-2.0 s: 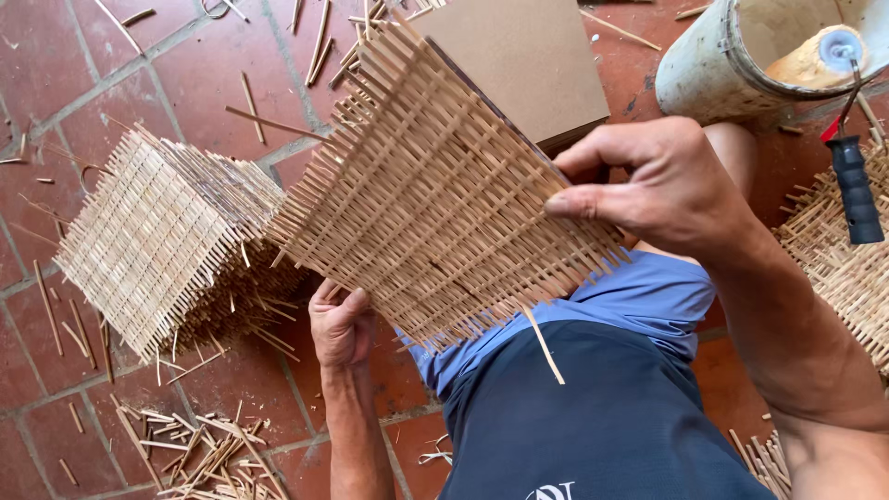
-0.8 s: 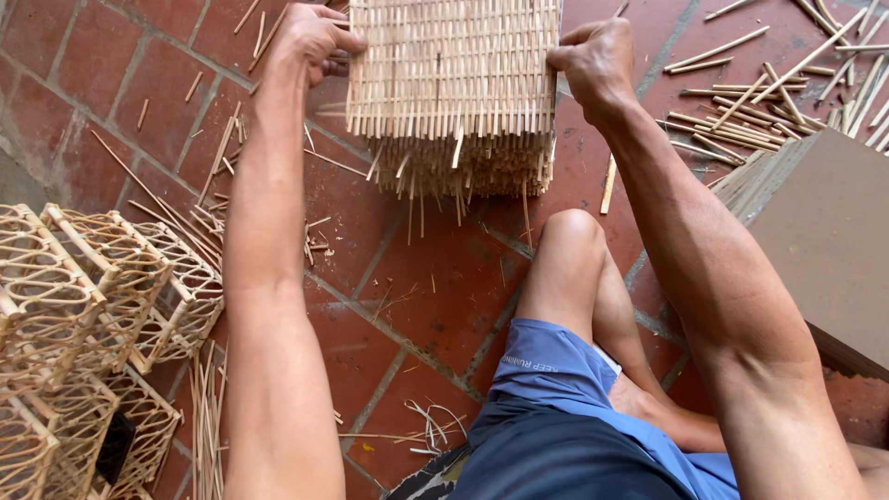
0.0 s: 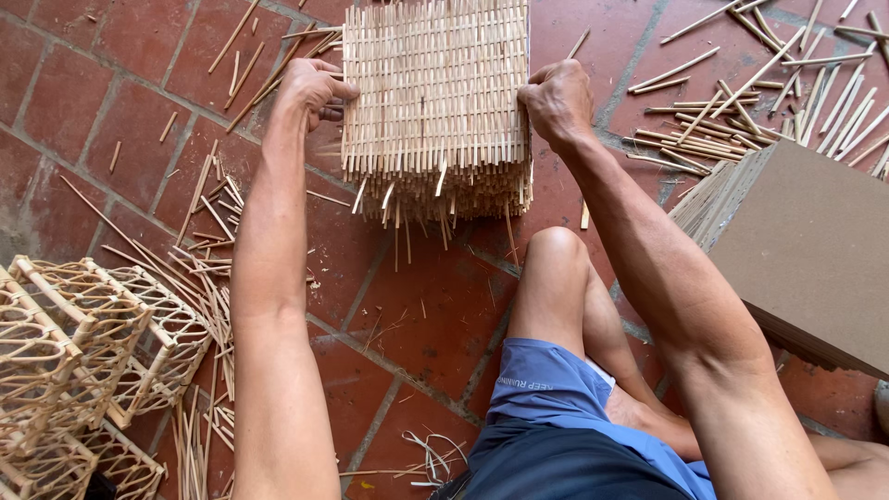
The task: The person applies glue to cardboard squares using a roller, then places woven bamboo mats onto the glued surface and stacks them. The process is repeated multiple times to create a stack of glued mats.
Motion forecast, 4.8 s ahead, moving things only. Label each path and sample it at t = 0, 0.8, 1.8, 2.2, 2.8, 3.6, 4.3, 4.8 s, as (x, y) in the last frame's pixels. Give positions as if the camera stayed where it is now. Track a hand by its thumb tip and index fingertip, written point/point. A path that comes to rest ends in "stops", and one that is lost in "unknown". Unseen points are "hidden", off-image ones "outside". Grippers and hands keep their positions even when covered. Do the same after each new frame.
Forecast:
woven bamboo mat with cardboard backing: (436, 86) (438, 92) (435, 101) (435, 106) (439, 104) (435, 101) (442, 99) (443, 99)
left hand: (357, 88)/(346, 73) (348, 83)/(337, 41) (502, 101)/(469, 54) (507, 111)/(467, 50) (509, 108)/(470, 53) (498, 99)/(467, 51) (437, 81)/(353, 42) (439, 82)/(373, 56)
right hand: (531, 91)/(525, 91) (522, 97)/(526, 100) (504, 32)/(499, 13) (458, 12)/outside unknown

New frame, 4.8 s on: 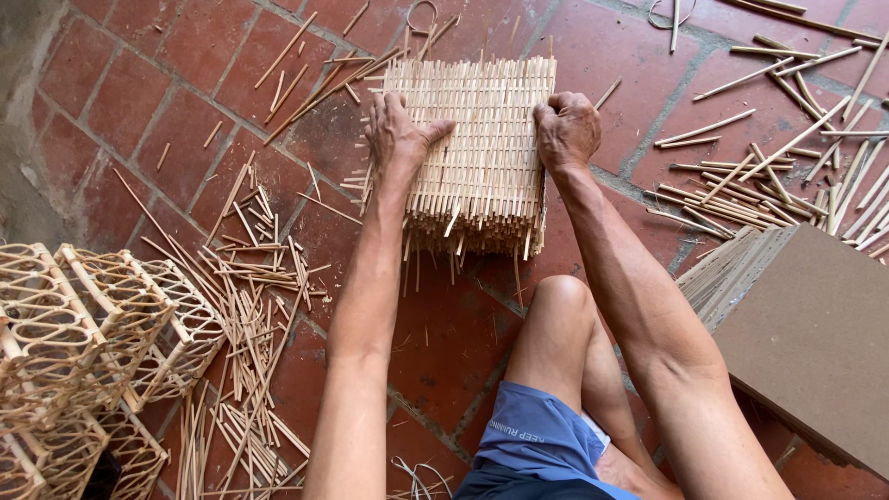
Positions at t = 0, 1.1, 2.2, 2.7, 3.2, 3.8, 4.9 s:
woven bamboo mat with cardboard backing: (467, 139) (471, 127) (451, 123) stops
left hand: (462, 127)/(402, 96) (460, 114)/(443, 115) (704, 343)/(701, 328) (682, 326)/(671, 301) (683, 327)/(674, 303) (676, 320)/(666, 299) (677, 322)/(678, 301)
right hand: (538, 97)/(543, 101) (526, 199)/(544, 189) unknown

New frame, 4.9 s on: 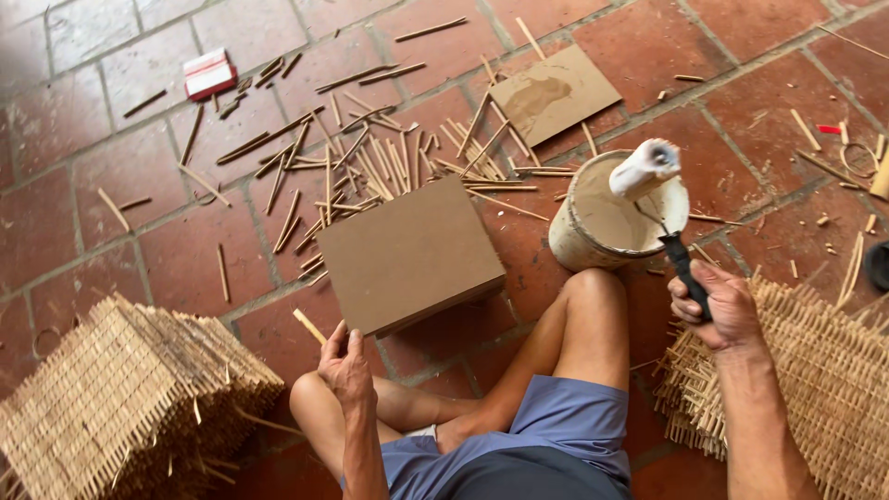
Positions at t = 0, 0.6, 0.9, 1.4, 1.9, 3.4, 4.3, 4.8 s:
glue roller with black handle: (660, 215) (407, 232) (456, 224) (370, 238) (409, 211) (461, 162) (501, 177) (366, 257)
left hand: (354, 331)/(346, 320) (367, 329)/(357, 319) (370, 330)/(360, 322) (371, 334)/(361, 324) (371, 334)/(363, 324) (368, 331)/(359, 320) (371, 330)/(363, 321) (367, 340)/(362, 331)
right hand: (700, 261)/(681, 266) (504, 228)/(496, 210) (544, 210)/(538, 191) (457, 210)/(444, 192) (502, 191)/(491, 178) (537, 152)/(529, 135) (555, 176)/(547, 156) (444, 221)/(434, 208)

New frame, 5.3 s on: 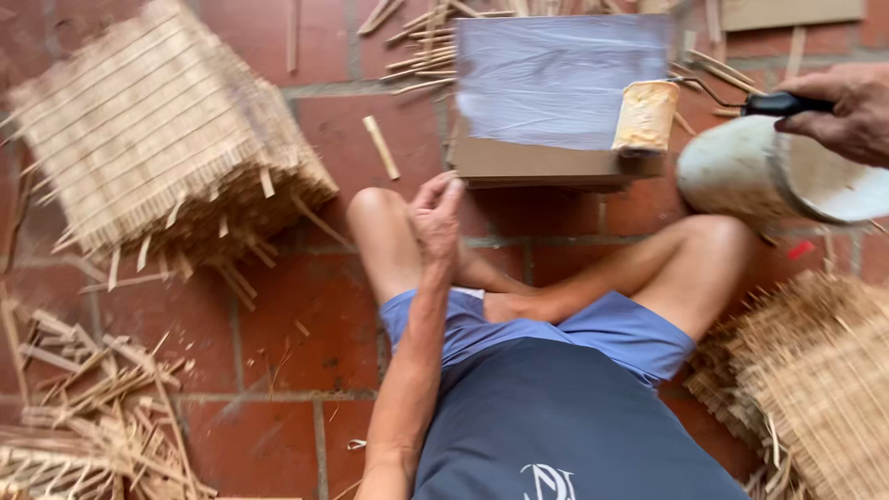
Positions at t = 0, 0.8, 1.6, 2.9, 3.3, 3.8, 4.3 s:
glue roller with black handle: (702, 103) (755, 142) (725, 153) (712, 87) (476, 27) (803, 14) (479, 59)
left hand: (455, 181)/(454, 171) (478, 225)/(476, 205) (467, 230)/(467, 215) stops
right hand: (730, 115)/(736, 84) (822, 174)/(818, 159) (791, 178)/(790, 157) (727, 103)/(724, 75) (557, 36)/(552, 8) (830, 40)/(833, 12) (552, 60)/(537, 34)

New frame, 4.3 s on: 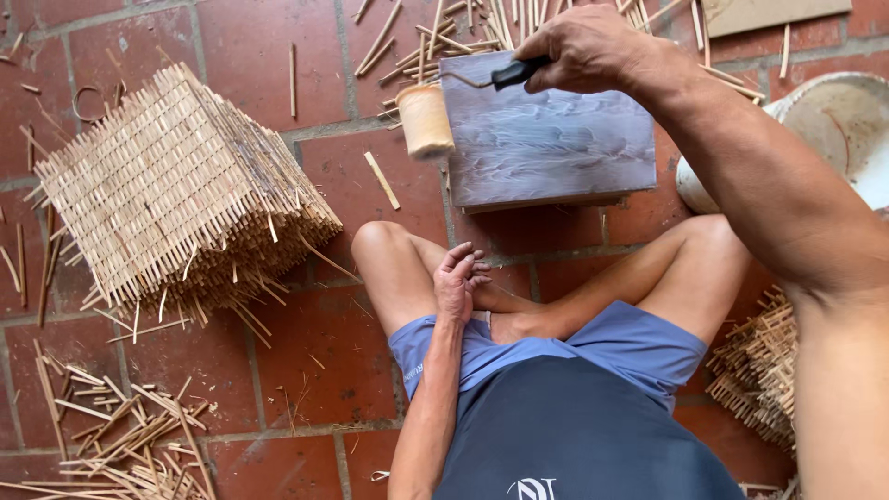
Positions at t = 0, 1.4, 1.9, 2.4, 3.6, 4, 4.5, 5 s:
glue roller with black handle: (465, 94) (830, 201) (811, 234) stops
woven bamboo mat with two long protruding strips: (881, 405) (881, 405) (881, 405) (879, 398) outside (546, 188) (523, 142) (530, 120)
left hand: (472, 249)/(473, 235) (480, 247)/(478, 250) (751, 380)/(762, 367) (838, 328)/(823, 321) (802, 297)/(824, 271) (418, 226)/(420, 200) (409, 158)/(411, 142) (426, 123)/(428, 115)
right hand: (535, 88)/(519, 65) (761, 269)/(810, 252) (888, 431)/(888, 425) outside outside (698, 242)/(697, 221) (644, 164)/(645, 152) (645, 138)/(649, 131)

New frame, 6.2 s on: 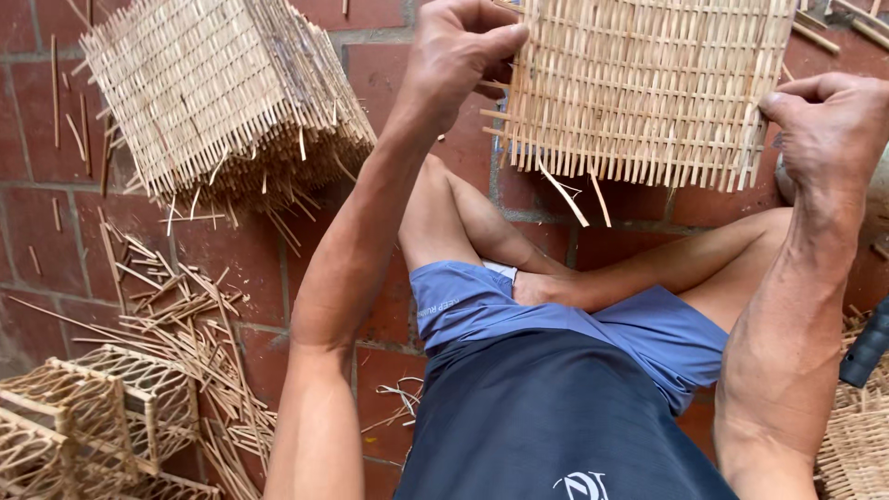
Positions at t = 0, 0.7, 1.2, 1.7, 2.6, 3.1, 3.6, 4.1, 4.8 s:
woven bamboo mat with two long protruding strips: (646, 69) (628, 64) (597, 145) (593, 143) (617, 156) (616, 143) (639, 118) (646, 110) (683, 122)
left hand: (514, 28)/(516, 30) (499, 68)/(496, 60) (474, 140)/(472, 133) (468, 150)/(468, 138) (479, 160)/(480, 148) (479, 147)/(480, 137) (439, 90)/(443, 70) (379, 91)/(390, 64) (482, 152)/(505, 121)
right hand: (773, 96)/(775, 91) (758, 109)/(759, 104) (712, 200)/(718, 198) (701, 203)/(711, 203) (705, 216)/(711, 218) (720, 211)/(729, 203) (853, 135)/(867, 131) (887, 95)/(885, 91) (850, 129)/(840, 125)

